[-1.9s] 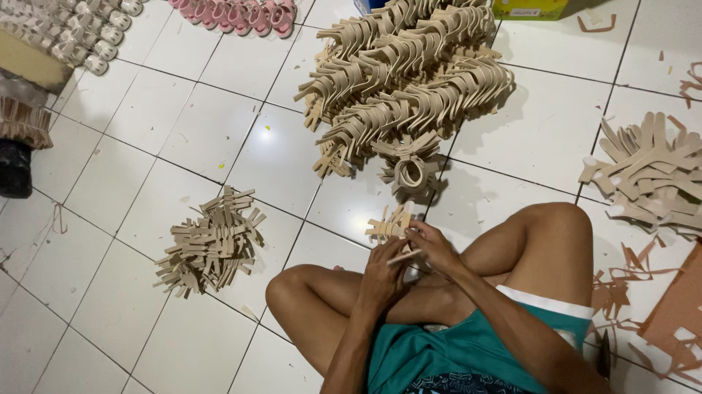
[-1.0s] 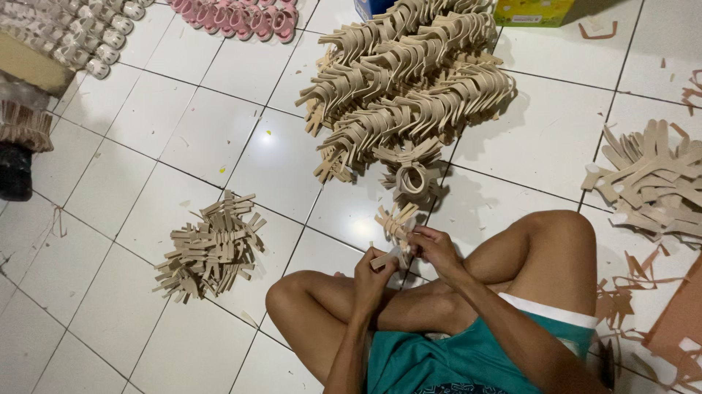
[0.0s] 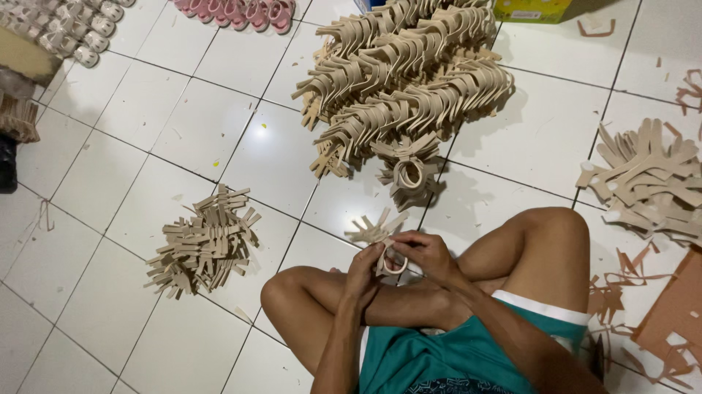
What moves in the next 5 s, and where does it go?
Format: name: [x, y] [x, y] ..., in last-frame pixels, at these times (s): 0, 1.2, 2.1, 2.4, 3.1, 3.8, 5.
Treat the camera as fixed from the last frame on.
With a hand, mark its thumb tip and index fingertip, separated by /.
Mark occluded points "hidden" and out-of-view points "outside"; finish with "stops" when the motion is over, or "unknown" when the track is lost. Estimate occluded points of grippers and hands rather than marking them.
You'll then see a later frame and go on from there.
beige sandal upper with heel loop: [383, 241] [411, 169] stops
beige woven sandal front piece: hidden hidden hidden hidden [207, 230] [213, 224] [374, 216]
beige Y-shaped heel strap: hidden [657, 186] [499, 212] [424, 220] [415, 263] [426, 264] [428, 284]
left hand: [379, 245]/[391, 244] [365, 245]/[373, 239] [387, 229]/[389, 222] [389, 213]/[388, 208] [361, 226]/[360, 217] [237, 220]/[230, 216] [382, 244]/[379, 230]
right hand: [397, 248]/[392, 238] [550, 142]/[564, 131] [492, 206]/[491, 179] [411, 226]/[406, 201] [389, 238]/[387, 229] [404, 229]/[402, 217] [395, 237]/[389, 231]

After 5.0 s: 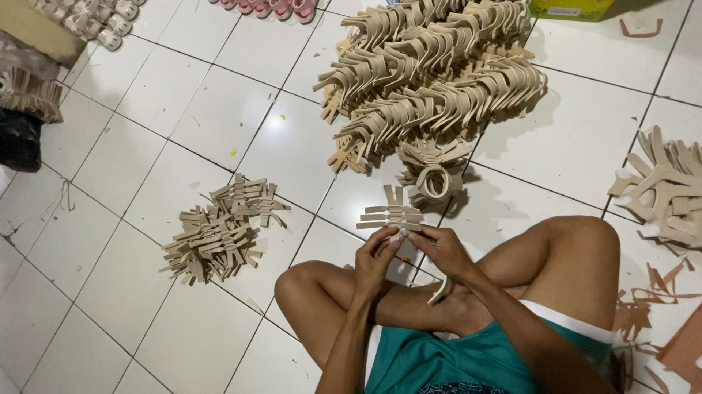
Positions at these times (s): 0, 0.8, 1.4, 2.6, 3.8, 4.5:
beige woven sandal front piece: [392, 216] [393, 220] [404, 224] [403, 236] [410, 217] [400, 219]
beige Y-shaped heel strap: [441, 287] [442, 290] [434, 288] [435, 285] [420, 243] [410, 260]
left hand: [397, 244]/[394, 229] [392, 244]/[392, 235] [399, 245]/[397, 235] [405, 255]/[407, 244] [390, 221]/[382, 215] [420, 258]/[424, 243]
right hand: [411, 238]/[405, 231] [407, 247]/[401, 241] [408, 248]/[405, 251] [413, 257]/[414, 250] [417, 226]/[418, 219] [419, 226]/[413, 223]

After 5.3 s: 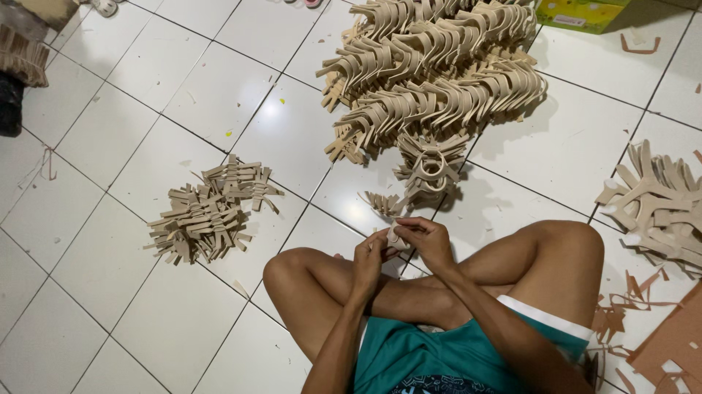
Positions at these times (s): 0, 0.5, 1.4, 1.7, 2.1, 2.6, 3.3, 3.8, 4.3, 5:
beige woven sandal front piece: [386, 208] [377, 225] [432, 158] [439, 155] stops
beige Y-shaped heel strap: [396, 238] [391, 256] [427, 185] [440, 177] stops
beige Y-shaped heel strap: hidden hidden [674, 215] [674, 215] [674, 215] [681, 215] [486, 252] [441, 251] [408, 308] [447, 295]
left hand: [381, 235]/[391, 229] [379, 234]/[391, 236] [427, 211]/[406, 181] [409, 215]/[385, 185] [382, 241]/[368, 220] [393, 220]/[382, 201] [430, 214]/[429, 192] [382, 239]/[381, 233] [372, 247]/[372, 240] [287, 207]/[279, 205]
right hand: [399, 231]/[397, 222] [396, 239]/[391, 229] [433, 188]/[440, 175] [465, 188]/[474, 174] [632, 180]/[659, 172] [652, 174]/[680, 155] [471, 215]/[477, 188] [398, 247]/[401, 233] [377, 257]/[374, 250] [422, 236]/[422, 228]

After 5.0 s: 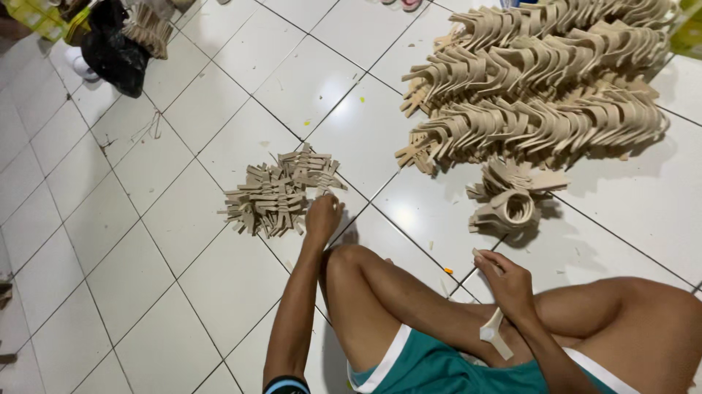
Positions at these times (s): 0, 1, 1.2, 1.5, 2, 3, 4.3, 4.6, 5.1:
beige Y-shaped heel strap: [494, 331] [482, 339] [480, 343] [463, 339] [471, 332] [473, 335] [472, 312] [492, 300] [463, 297]
beige woven sandal front piece: [319, 175] [436, 231] [429, 232] [424, 232] [428, 231] [455, 250] stops
left hand: [344, 203]/[337, 200] [445, 265]/[440, 245] [438, 263]/[433, 245] [436, 268]/[428, 247] [428, 254]/[427, 242] [446, 277]/[447, 263] [435, 245]/[425, 244] [467, 292]/[470, 266] [459, 292]/[468, 279]
right hand: [477, 262]/[479, 253] [452, 268]/[460, 256] [447, 270]/[452, 257] [446, 272]/[443, 262] [458, 266]/[458, 260] [453, 278]/[450, 268] [457, 265]/[460, 256] [469, 246]/[462, 245] [471, 255]/[461, 247]

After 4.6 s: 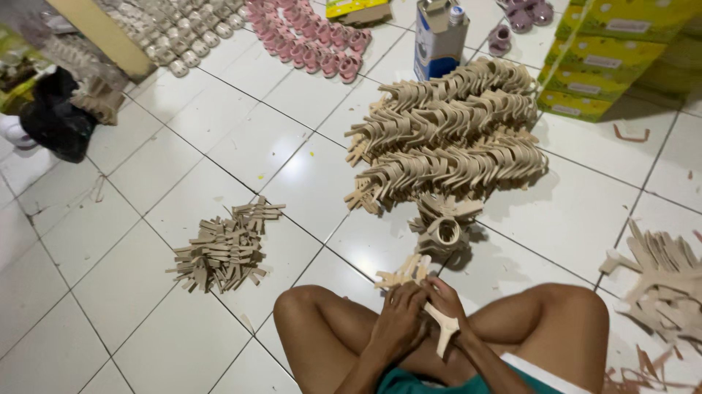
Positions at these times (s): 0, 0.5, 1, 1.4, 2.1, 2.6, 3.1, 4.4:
beige Y-shaped heel strap: [445, 325] [421, 323] [407, 294] [409, 302] [448, 249] [442, 248] [434, 239] [444, 241]
beige woven sandal front piece: [405, 275] [409, 275] [406, 268] [403, 268] [448, 208] [442, 221] [435, 217] [448, 215]
beige Y-shaped heel strap: hidden hidden hidden hidden [682, 285] [682, 285] [682, 285] [587, 347]
left hand: [422, 320]/[421, 293] [415, 321]/[421, 306] [402, 297]/[405, 294] [398, 294]/[406, 305] [376, 284]/[395, 283] [389, 295]/[398, 291] [424, 251]/[413, 235] [401, 295]/[402, 290]
right hand: [419, 277]/[414, 277] [422, 284]/[413, 279] [430, 287]/[418, 283] [410, 296]/[407, 287] [459, 240]/[460, 231] [450, 251]/[455, 238] [435, 240]/[440, 230] [553, 281]/[554, 259]

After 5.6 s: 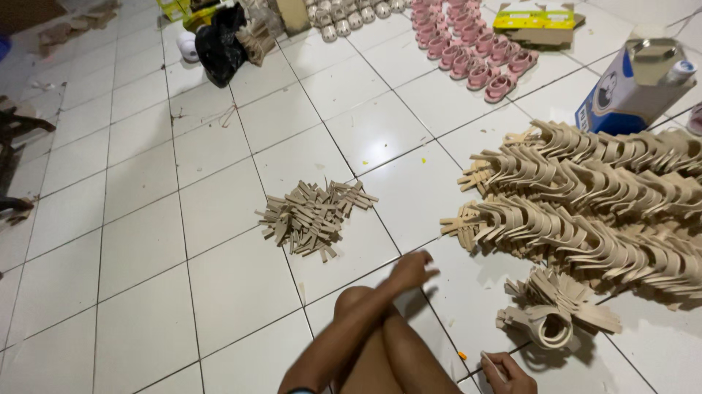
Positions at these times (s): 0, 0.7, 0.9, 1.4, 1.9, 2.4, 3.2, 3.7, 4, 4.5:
beige Y-shaped heel strap: [493, 369] outside [472, 390] outside outside outside outside outside outside outside
beige woven sandal front piece: [351, 197] [363, 197] [375, 187] [469, 293] [489, 337] [492, 337] [488, 341] [483, 325] [479, 327] [491, 350]
left hand: [442, 273]/[432, 260] [358, 190]/[353, 173] [366, 189]/[364, 190] [444, 314]/[445, 306] [459, 360]/[463, 343] [461, 355]/[462, 334] [455, 351]/[455, 336] [450, 353]/[450, 332] [449, 355]/[448, 337] [467, 362]/[468, 352]
right hand: [481, 357]/[480, 354] [467, 388]/[468, 380] [461, 384]/[462, 370] [480, 352]/[474, 348] [482, 352]/[478, 350] [480, 353]/[477, 352] [477, 349]/[474, 352] [516, 356]/[489, 347] [468, 361]/[470, 347] [477, 373]/[477, 360]

